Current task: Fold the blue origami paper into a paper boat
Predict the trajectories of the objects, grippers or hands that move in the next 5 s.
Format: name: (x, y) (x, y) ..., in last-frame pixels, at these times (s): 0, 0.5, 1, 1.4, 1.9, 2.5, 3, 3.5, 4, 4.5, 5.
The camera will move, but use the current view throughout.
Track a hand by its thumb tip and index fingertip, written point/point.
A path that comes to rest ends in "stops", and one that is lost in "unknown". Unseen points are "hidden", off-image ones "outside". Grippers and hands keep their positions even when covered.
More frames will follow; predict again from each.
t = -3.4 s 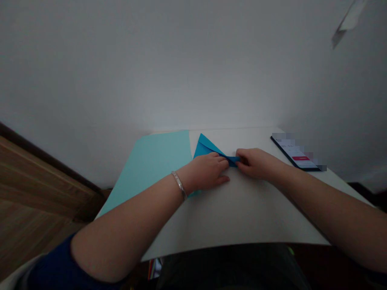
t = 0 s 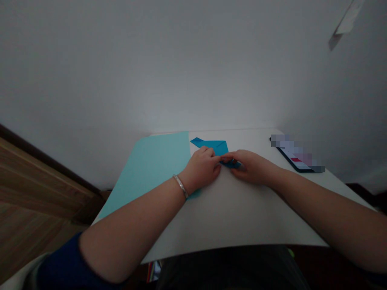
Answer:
blue origami paper: (218, 149) (221, 149) (221, 148) (223, 149) (231, 149) stops
left hand: (219, 166)/(220, 161) (221, 168)/(226, 164) (223, 170)/(227, 166) (224, 171)/(227, 170) (227, 171)/(229, 164) stops
right hand: (233, 169)/(220, 161) (233, 170)/(223, 158) (232, 168)/(221, 160) (237, 165)/(226, 161) (233, 169)/(232, 170) (230, 168)/(229, 168) (230, 166)/(229, 167) (233, 164)/(233, 164) (230, 168)/(231, 162) (237, 161)/(235, 160) (233, 171)/(231, 174)

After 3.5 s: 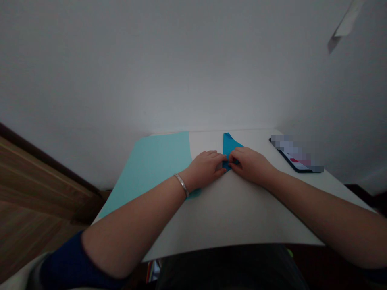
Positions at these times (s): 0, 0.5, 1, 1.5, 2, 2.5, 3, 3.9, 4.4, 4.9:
blue origami paper: (229, 147) (229, 148) (230, 150) (229, 149) (229, 150) (228, 152) (223, 153) (225, 149) (229, 138) (225, 151)
left hand: (226, 170)/(228, 161) (226, 171)/(229, 162) (224, 172)/(231, 164) (224, 171)/(228, 163) (224, 172)/(229, 164) (222, 169)/(228, 164) (218, 164)/(220, 155) (225, 169)/(226, 141) (222, 172)/(237, 150) (224, 163)/(218, 136)
right hand: (232, 164)/(232, 164) (229, 168)/(230, 162) (236, 161)/(234, 160) (232, 171)/(230, 174) (238, 168)/(238, 171) (238, 162)/(239, 163) (229, 166)/(226, 155) (229, 169)/(224, 148) (230, 161)/(227, 152) (232, 162)/(237, 162)

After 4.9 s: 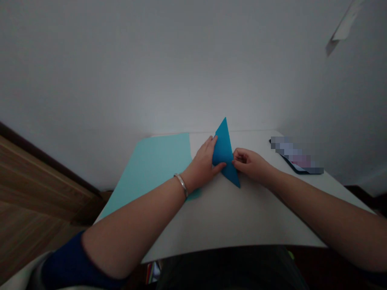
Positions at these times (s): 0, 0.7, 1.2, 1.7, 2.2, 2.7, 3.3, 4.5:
blue origami paper: (225, 152) (222, 159) (221, 161) (220, 160) (220, 152) (222, 150) (217, 151) (226, 169)
left hand: (224, 165)/(218, 137) (213, 155)/(211, 135) (212, 155)/(210, 135) (215, 153)/(208, 133) (220, 158)/(222, 156) (219, 157)/(221, 149) (226, 159)/(209, 131) (211, 161)/(228, 150)
right hand: (232, 163)/(236, 163) (227, 157)/(229, 165) (226, 163)/(226, 165) (226, 160)/(228, 157) (235, 153)/(235, 152) (232, 157)/(232, 157) (224, 176)/(221, 166) (235, 154)/(237, 154)

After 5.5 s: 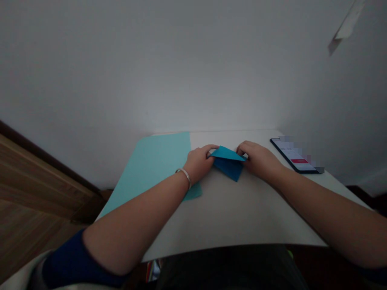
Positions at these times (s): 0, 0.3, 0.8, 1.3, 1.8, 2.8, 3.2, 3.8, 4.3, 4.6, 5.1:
blue origami paper: (229, 162) (227, 161) (227, 160) (226, 159) (225, 159) (224, 164) (223, 166) (224, 169) (223, 168) (223, 163) (223, 158)
left hand: (213, 155)/(217, 147) (210, 157)/(219, 152) (210, 159)/(218, 153) (210, 158)/(213, 153) (216, 162)/(213, 156) (224, 169)/(221, 152) (225, 171)/(220, 153) (224, 167)/(216, 151) (219, 162)/(210, 148) (217, 162)/(213, 150) (221, 167)/(216, 150)
right hand: (243, 158)/(238, 157) (242, 159)/(237, 160) (240, 158)/(234, 160) (239, 160)/(232, 161) (238, 162)/(232, 162) (228, 167)/(221, 162) (229, 166)/(224, 160) (233, 165)/(228, 162) (227, 180)/(223, 164) (230, 175)/(221, 162) (240, 164)/(226, 161)

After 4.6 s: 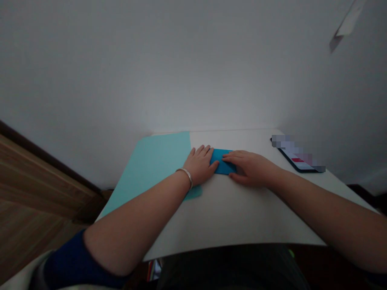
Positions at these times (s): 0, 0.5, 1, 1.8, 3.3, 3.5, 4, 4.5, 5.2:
left hand: (218, 162)/(213, 149) (221, 166)/(216, 150) (214, 162)/(212, 150) (216, 163)/(206, 149) (216, 163)/(218, 151) (214, 161)/(213, 155) (227, 186)/(224, 156) (229, 186)/(225, 155) (222, 167)/(225, 162)
right hand: (231, 174)/(222, 161) (240, 164)/(226, 160) (239, 164)/(228, 160) (239, 164)/(236, 164) (239, 165)/(228, 158) (239, 170)/(230, 160) (234, 178)/(227, 163) (232, 181)/(223, 166) (235, 168)/(224, 164)

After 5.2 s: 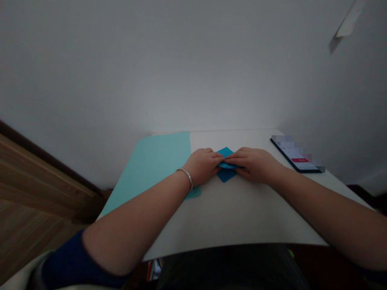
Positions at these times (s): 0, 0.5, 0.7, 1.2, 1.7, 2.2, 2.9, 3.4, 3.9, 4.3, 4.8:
left hand: (222, 168)/(225, 162) (225, 169)/(226, 162) (224, 167)/(224, 162) (219, 165)/(213, 164) (225, 169)/(220, 168) (222, 165)/(217, 167) stops
right hand: (235, 168)/(225, 164) (231, 165)/(230, 164) (233, 164)/(232, 164) (235, 162)/(236, 161) (233, 167)/(235, 167) (241, 166)/(240, 166) (242, 166)/(243, 170) (247, 158)/(244, 161) (240, 164)/(243, 169) (242, 167)/(243, 168) (243, 168)/(245, 171)

